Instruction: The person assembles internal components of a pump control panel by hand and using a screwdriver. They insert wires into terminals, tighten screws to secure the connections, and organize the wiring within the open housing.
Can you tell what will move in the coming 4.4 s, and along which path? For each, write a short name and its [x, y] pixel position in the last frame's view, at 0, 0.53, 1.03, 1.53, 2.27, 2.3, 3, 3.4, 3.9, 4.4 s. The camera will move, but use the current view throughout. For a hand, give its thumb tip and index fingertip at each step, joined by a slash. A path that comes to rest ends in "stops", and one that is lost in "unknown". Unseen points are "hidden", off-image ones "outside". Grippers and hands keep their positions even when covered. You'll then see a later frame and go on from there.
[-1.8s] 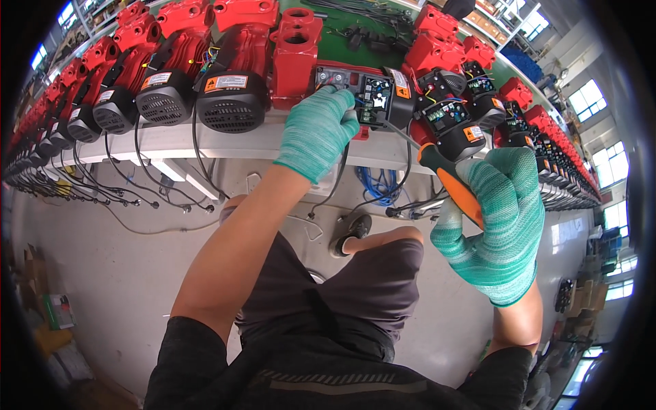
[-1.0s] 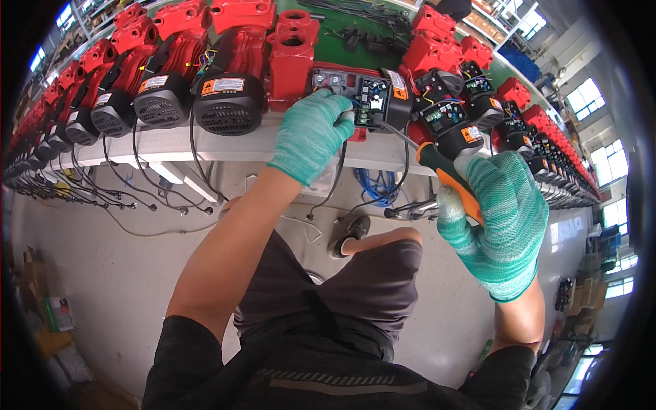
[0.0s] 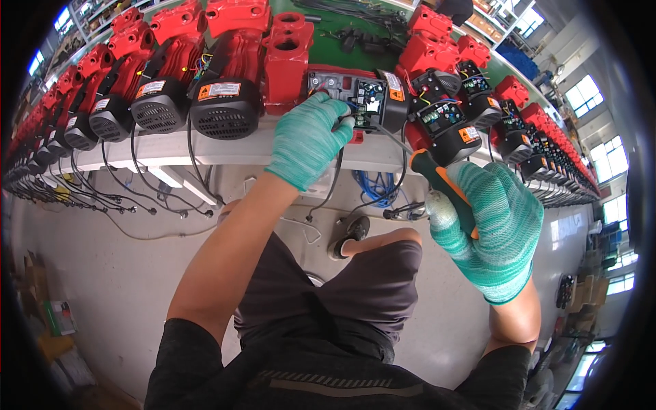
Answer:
screwdriver with orange and black handle: [424, 164] [421, 164] [423, 165] [420, 167] [415, 171] [415, 170] [415, 168] [407, 165] [413, 151] [415, 150]
right hand: [432, 203]/[459, 172] [417, 215]/[452, 174] [431, 206]/[451, 173] [434, 212]/[444, 176] [431, 216]/[435, 183] [431, 216]/[435, 183] [431, 216]/[434, 177] [420, 226]/[430, 180] [424, 216]/[440, 162] [448, 198]/[441, 153]

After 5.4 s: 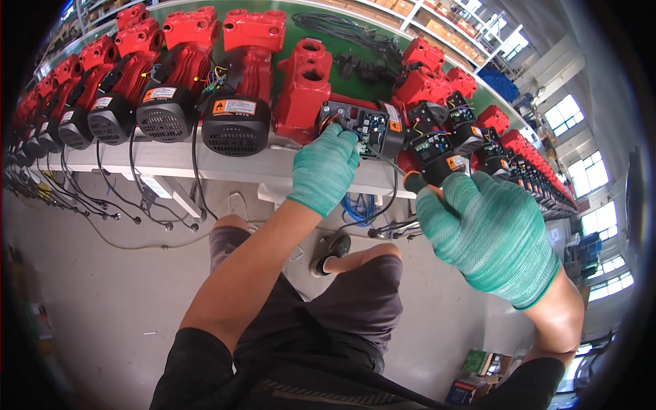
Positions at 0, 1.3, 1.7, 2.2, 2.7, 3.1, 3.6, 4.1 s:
screwdriver with orange and black handle: [415, 182] hidden hidden [411, 167] [409, 164] [404, 165] [424, 197] [439, 225]
left hand: [355, 146]/[352, 139] [361, 145]/[362, 138] [346, 143]/[347, 141] [359, 145]/[354, 143] [359, 144]/[354, 142] [357, 141]/[353, 137] [351, 137]/[347, 131] [295, 142]/[297, 126]
right hand: [441, 217]/[437, 187] [462, 183]/[442, 170] [439, 184]/[415, 163] [442, 198]/[430, 189] [431, 185]/[423, 172] [425, 183]/[414, 177] [425, 180]/[422, 180] [441, 235]/[434, 216]

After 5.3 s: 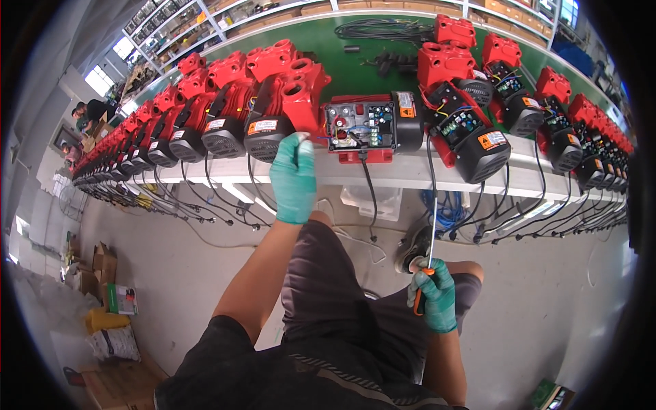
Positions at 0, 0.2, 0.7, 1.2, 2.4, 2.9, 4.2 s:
screwdriver with orange and black handle: [428, 264] [427, 266] [426, 269] [406, 202] [418, 166] [397, 158] [391, 154]
thin blue wire: [321, 136] [331, 135] [356, 132] [356, 132] [350, 137] [360, 138] [360, 133]
left hand: [308, 142]/[309, 133] [335, 139]/[327, 122] [346, 164]/[348, 154] [349, 168]/[353, 156] [359, 157]/[362, 151] [358, 161]/[360, 153] [364, 154]/[363, 148]
right hand: [420, 274]/[420, 266] [418, 276]/[417, 267] [413, 280]/[414, 270] [378, 206]/[388, 197] [391, 160]/[392, 157] [375, 157]/[378, 157] [378, 154]/[383, 153]

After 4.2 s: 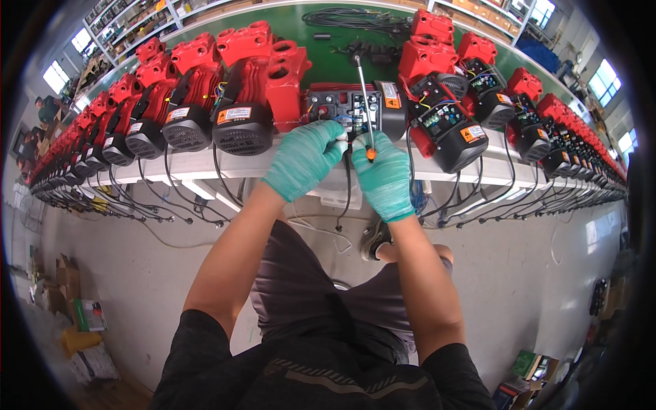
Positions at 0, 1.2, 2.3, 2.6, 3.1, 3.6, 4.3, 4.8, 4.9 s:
screwdriver with orange and black handle: [370, 143] [476, 190] [419, 180] [416, 180] [415, 182] [386, 161] [402, 166] [396, 175] [399, 176]
right hand: [356, 143]/[360, 142] [507, 223]/[545, 201] [436, 208]/[479, 202] [432, 211]/[477, 205] [430, 215]/[475, 210] [391, 203]/[418, 163] [414, 208]/[438, 159] [413, 222]/[426, 181] [413, 217]/[430, 181]

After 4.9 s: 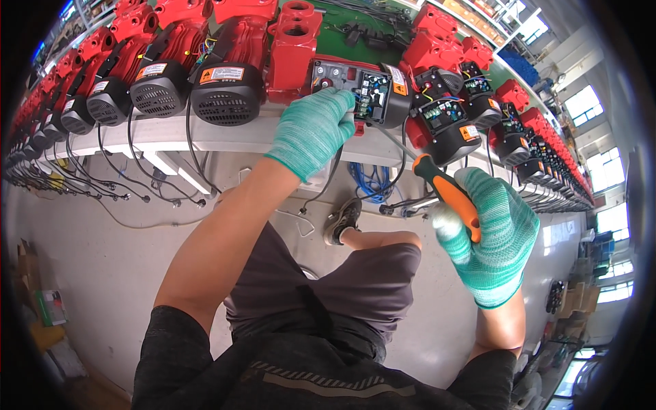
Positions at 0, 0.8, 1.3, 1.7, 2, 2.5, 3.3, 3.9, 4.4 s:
screwdriver with orange and black handle: [425, 167] [427, 163] [427, 159] [425, 160] [426, 162] [413, 160] stops
right hand: [434, 211]/[459, 177] [439, 207]/[462, 173] [448, 205]/[467, 172] [434, 205]/[463, 173] [437, 209]/[463, 177] [425, 218]/[441, 171] [446, 211]/[445, 162] [437, 208]/[437, 161] [430, 206]/[443, 153]

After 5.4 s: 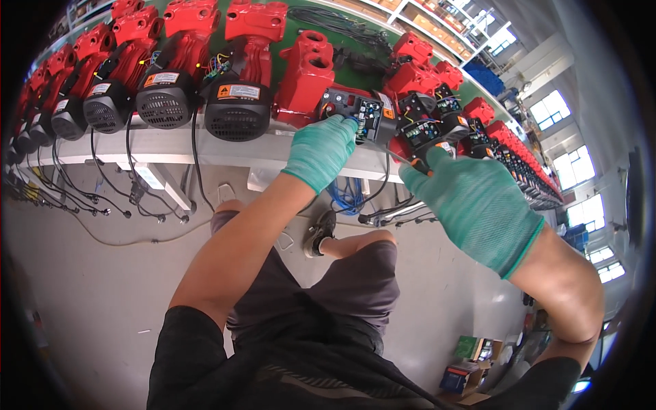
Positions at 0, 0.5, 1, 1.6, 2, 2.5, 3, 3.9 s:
screwdriver with orange and black handle: [418, 165] [412, 162] [406, 159] [399, 156] [436, 210] [398, 228] [386, 244] [442, 176]
thin blue wire: [353, 119] [355, 118] [354, 118] [353, 118] [352, 118] [339, 123] [339, 123] hidden
left hand: [349, 139]/[350, 128] [352, 137]/[350, 126] [351, 136]/[348, 129] [349, 134]/[348, 125] [346, 132]/[343, 124] [308, 145]/[307, 131] [290, 122]/[288, 119] [289, 144]/[283, 117]
right hand: [442, 195]/[420, 164] [433, 191]/[427, 177] [431, 187]/[414, 166] [411, 171]/[405, 164] [438, 222]/[433, 206] [396, 236]/[391, 225] [382, 254]/[382, 244] [443, 182]/[445, 169]

